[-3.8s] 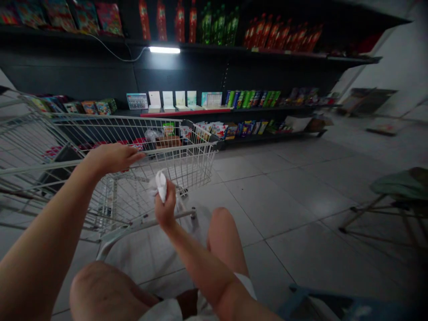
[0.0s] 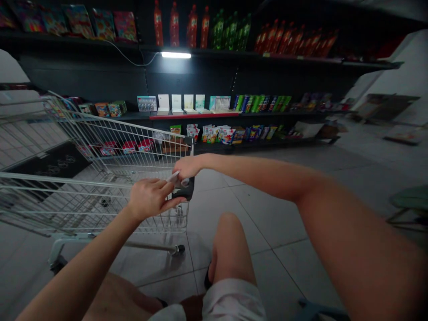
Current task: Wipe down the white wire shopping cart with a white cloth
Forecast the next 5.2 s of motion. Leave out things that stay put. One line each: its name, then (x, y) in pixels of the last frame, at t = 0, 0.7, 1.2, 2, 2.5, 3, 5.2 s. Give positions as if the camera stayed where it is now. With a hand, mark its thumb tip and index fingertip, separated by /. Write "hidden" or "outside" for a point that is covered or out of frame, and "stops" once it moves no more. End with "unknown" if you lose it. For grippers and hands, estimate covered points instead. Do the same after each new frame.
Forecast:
white wire shopping cart: (100, 174) (108, 176) (109, 173) (128, 172) (130, 172) (129, 174) hidden
white cloth: (174, 178) (165, 168) (169, 183) (181, 193) (155, 223) (168, 209) (179, 164)
left hand: (183, 199)/(167, 193) (123, 206)/(113, 219) (146, 184)/(134, 194) (151, 192)/(139, 202) stops
right hand: (181, 179)/(181, 181) (169, 171)/(165, 164) (172, 192)/(173, 177) (180, 192)/(175, 194) (163, 217)/(158, 216) (169, 214)/(170, 204) (180, 169)/(173, 174)

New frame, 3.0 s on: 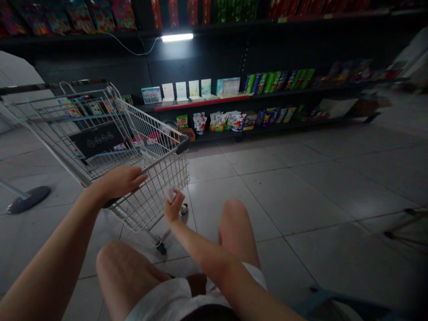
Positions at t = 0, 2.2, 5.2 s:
white wire shopping cart: (124, 160) hidden (146, 156)
white cloth: (171, 195) (173, 150) (177, 167)
right hand: (171, 200)/(172, 191) (174, 155)/(168, 159) (176, 178)/(176, 160)

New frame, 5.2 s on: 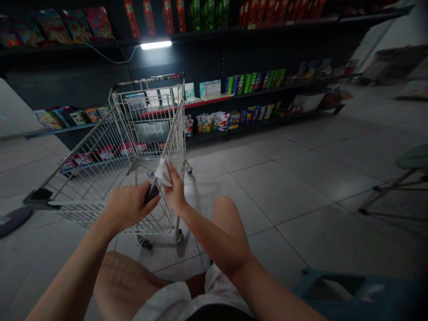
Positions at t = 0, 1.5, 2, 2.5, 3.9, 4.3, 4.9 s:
white wire shopping cart: (130, 165) (123, 176) (105, 172) (114, 169) (142, 176) (143, 181) (142, 170)
white cloth: (163, 173) (143, 164) (135, 189) (127, 214) (158, 158) (148, 171) (181, 144)
left hand: (158, 197)/(146, 198) (113, 225)/(100, 230) (91, 237)/(78, 241) (79, 232)/(63, 238) (90, 213)/(83, 201) (112, 191)/(99, 202) (94, 189)/(86, 201)
right hand: (163, 183)/(162, 166) (149, 163)/(145, 167) unknown

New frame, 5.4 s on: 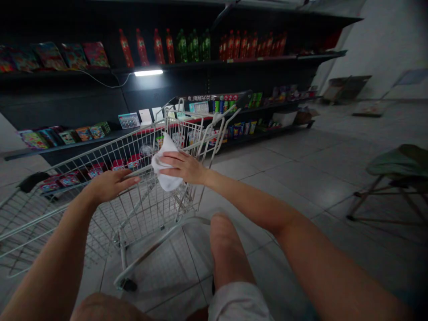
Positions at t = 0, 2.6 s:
white cloth: (167, 165) (171, 133)
left hand: (139, 176)/(133, 179) (125, 193)/(115, 193)
right hand: (171, 169)/(161, 170) (173, 130)/(165, 128)

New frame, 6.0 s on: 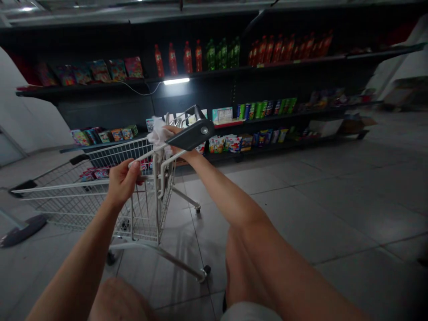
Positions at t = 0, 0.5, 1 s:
white wire shopping cart: (120, 192) (109, 196) (108, 203)
left hand: (138, 162)/(137, 176) (128, 165)/(129, 181) (106, 163)/(124, 166)

